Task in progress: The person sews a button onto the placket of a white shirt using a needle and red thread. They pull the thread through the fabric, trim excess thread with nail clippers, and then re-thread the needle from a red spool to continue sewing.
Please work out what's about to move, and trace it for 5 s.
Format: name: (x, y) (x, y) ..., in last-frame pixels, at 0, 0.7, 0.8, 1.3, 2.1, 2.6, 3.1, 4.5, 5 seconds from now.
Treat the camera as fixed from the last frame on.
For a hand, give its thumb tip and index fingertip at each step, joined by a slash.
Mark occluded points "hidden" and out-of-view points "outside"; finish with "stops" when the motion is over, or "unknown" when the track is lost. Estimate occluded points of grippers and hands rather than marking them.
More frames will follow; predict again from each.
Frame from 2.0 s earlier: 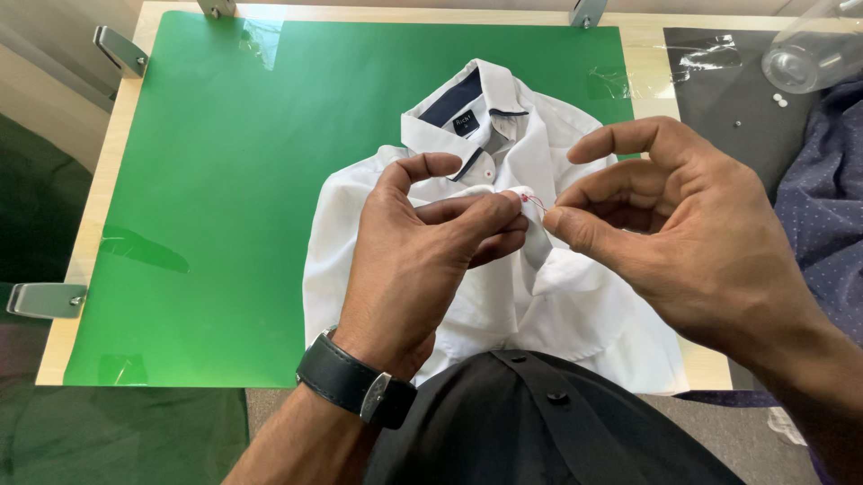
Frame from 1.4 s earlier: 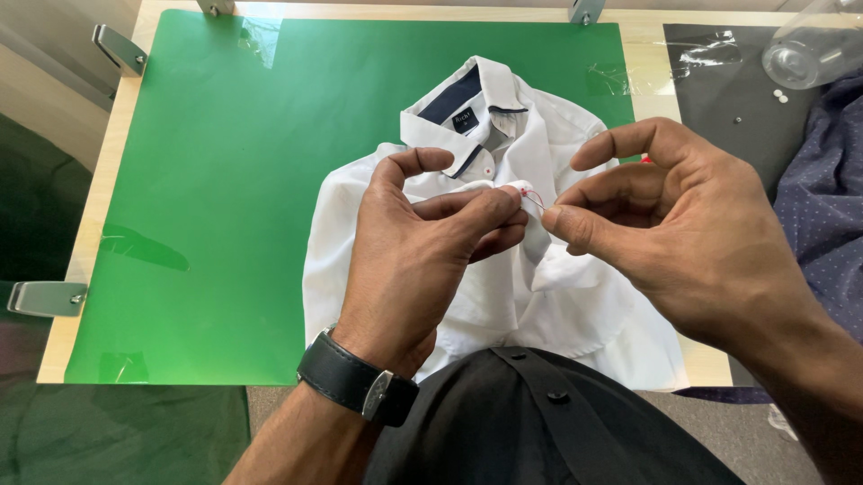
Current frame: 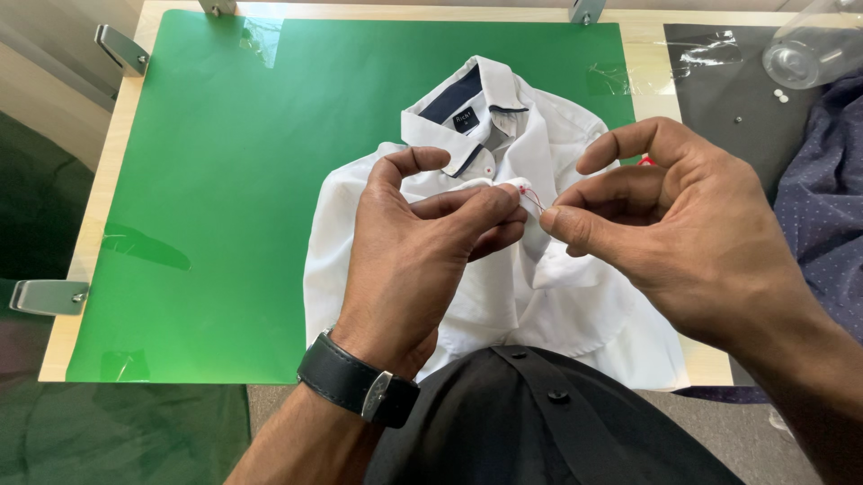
needle with red thread: (539, 207) (537, 202) (536, 201) (525, 182) (557, 162) (550, 203) (521, 188) (518, 183) (520, 180)
left hand: (503, 191)/(448, 157) (501, 184)/(453, 163) (502, 186)/(454, 165) (513, 189)/(458, 159) (523, 197)/(456, 162) (499, 170)/(429, 149) stops
right hand: (560, 221)/(584, 172) (558, 203)/(585, 179) (558, 202)/(586, 179) (553, 212)/(563, 167) (581, 129)/(554, 162) (572, 184)/(562, 168) (545, 201)/(564, 156) (541, 194)/(550, 147) (545, 194)/(558, 148)

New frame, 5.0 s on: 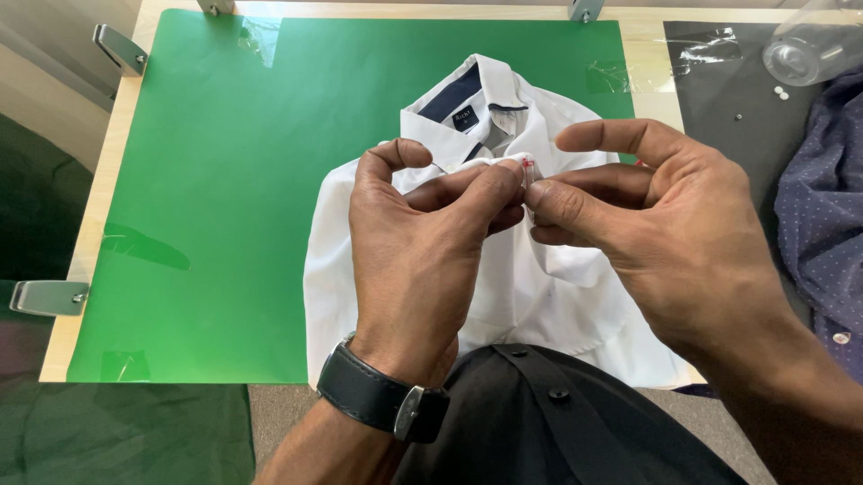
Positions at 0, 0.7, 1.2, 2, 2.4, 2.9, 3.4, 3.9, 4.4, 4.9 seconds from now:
needle with red thread: (525, 179) (525, 185) (524, 191) (522, 192) (595, 144) (579, 177) (589, 178) (598, 178) (606, 178) (553, 216)
left hand: (509, 167)/(436, 146) (510, 182)/(430, 162) (507, 193)/(431, 169) (501, 201)/(434, 174) (498, 196)/(426, 172) (506, 195)/(430, 180) (559, 214)/(541, 167) (522, 221)/(478, 189) (511, 213)/(463, 177) (511, 205)/(459, 174)
right hand: (550, 194)/(562, 146) (541, 195)/(528, 167) (543, 199)/(518, 176) (553, 195)/(528, 194) (638, 124)/(602, 151) (598, 191)/(588, 184) (624, 127)/(613, 153) (595, 193)/(590, 188) (633, 154)/(594, 165) (589, 215)/(553, 238)

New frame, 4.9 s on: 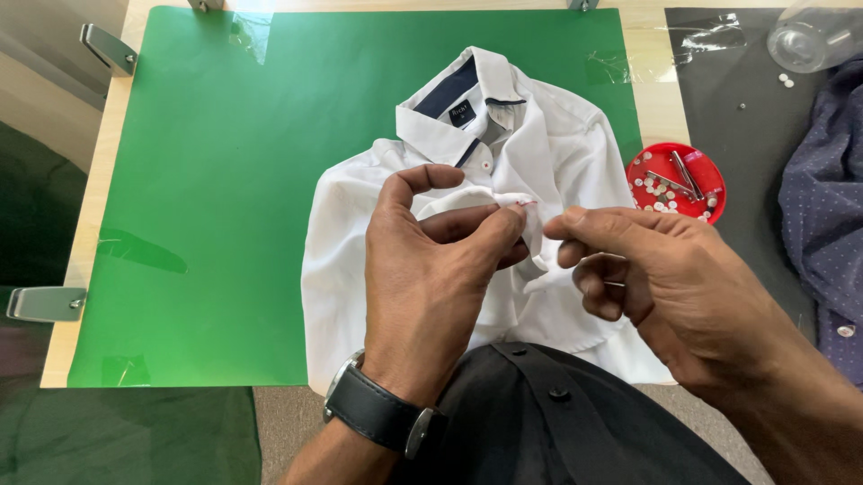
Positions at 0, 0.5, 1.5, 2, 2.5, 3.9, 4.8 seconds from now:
needle with red thread: (556, 216) (547, 203) (554, 196) (554, 197) (550, 197) (584, 156) (607, 200)
left hand: (515, 206)/(461, 174) (528, 214)/(514, 171) (527, 242)/(511, 179) (530, 244)/(516, 177) (534, 248)/(521, 181) (582, 249)/(592, 192) (608, 238)/(609, 188)
right hand: (592, 215)/(556, 238) (570, 187)/(544, 204) (581, 195)/(556, 193) (588, 184)/(572, 202) (557, 188)/(568, 227) (603, 164)/(569, 182) (664, 196)/(671, 180)

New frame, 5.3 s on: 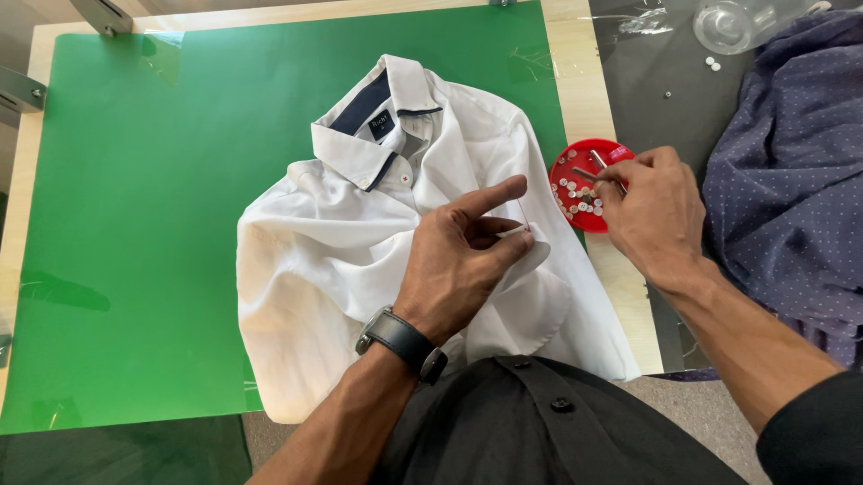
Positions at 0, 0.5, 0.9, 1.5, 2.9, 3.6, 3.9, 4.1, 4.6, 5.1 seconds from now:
white shirt: (422, 256) (421, 261) (411, 263) (409, 262) (407, 269) stops
needle with red thread: (518, 197) (460, 174) (432, 182) (432, 141) (434, 94) (443, 103) (452, 106) (446, 98) (443, 91) (441, 90)
metal nail clippers: (596, 168) (546, 157) (492, 175) (522, 141) (499, 157) stops
left hand: (530, 238)/(522, 180) (478, 227)/(457, 147) (452, 235)/(431, 156) (455, 234)/(437, 156) (458, 229)/(443, 123) (465, 230)/(451, 134) (470, 235)/(459, 138) (472, 228)/(457, 127) stops
right hand: (600, 188)/(607, 177) (575, 148)/(547, 143) (519, 169)/(484, 169) (535, 145)/(515, 146) (516, 166)/(506, 105) (513, 186)/(494, 97) (510, 165)/(480, 79) (517, 166)/(491, 85) (520, 168)/(487, 97) (517, 157)/(485, 104)

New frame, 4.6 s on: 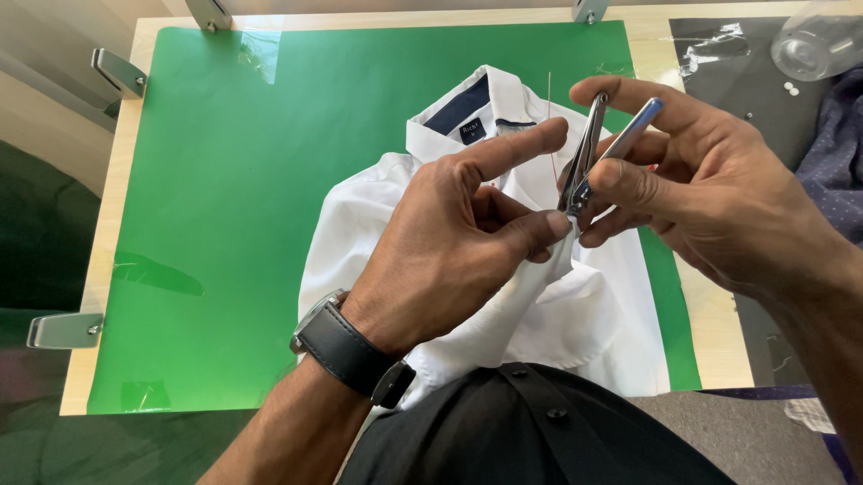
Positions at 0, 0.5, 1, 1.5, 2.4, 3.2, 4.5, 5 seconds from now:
needle with red thread: (549, 97) (548, 96) (549, 95) (549, 93) (570, 163) (667, 209) hidden hidden
metal nail clippers: (591, 159) (592, 161) (593, 160) (598, 161) (595, 237) (614, 246) stops
left hand: (560, 229)/(553, 129) (561, 230)/(555, 126) (561, 232)/(554, 124) (558, 233)/(556, 124) (561, 271)/(573, 178) (581, 262)/(578, 209) (536, 232)/(560, 142) (555, 227)/(571, 151)
right hand: (614, 178)/(581, 108) (610, 167)/(577, 114) (615, 169)/(582, 114) (612, 168)/(585, 123) (576, 261)/(603, 207) (665, 216)/(656, 225) (581, 243)/(561, 236) (613, 233)/(561, 250)

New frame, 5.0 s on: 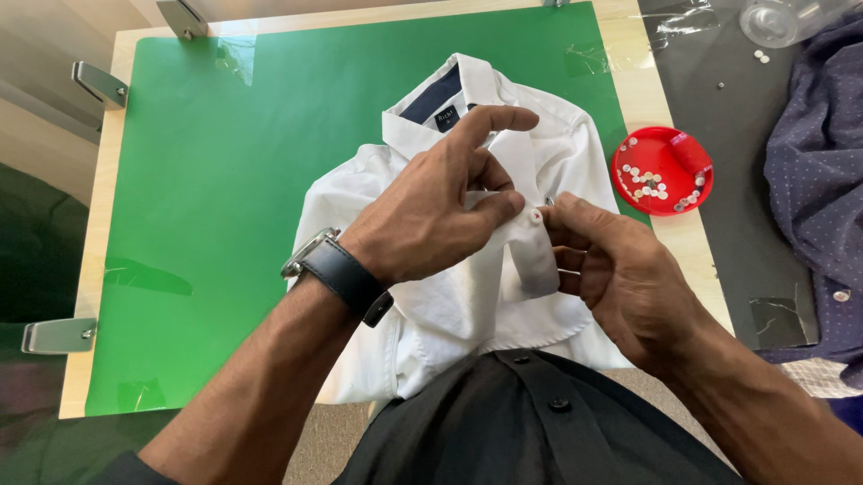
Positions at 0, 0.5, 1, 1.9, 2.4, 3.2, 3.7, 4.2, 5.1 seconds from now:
left hand: (515, 202)/(526, 122) (508, 218)/(488, 220) (508, 187)/(497, 192) (483, 177)/(477, 170) (462, 167)/(448, 151) (473, 159)/(461, 155) (464, 128)/(441, 128) (440, 161)/(431, 146) (399, 116)/(371, 105)
right hand: (575, 203)/(527, 225) (542, 242)/(524, 245) (552, 253)/(533, 257) (544, 254)/(523, 261) (558, 274)/(537, 279) (586, 284)/(565, 292) (554, 285)/(545, 288) (595, 278)/(559, 280) (615, 285)/(586, 289)

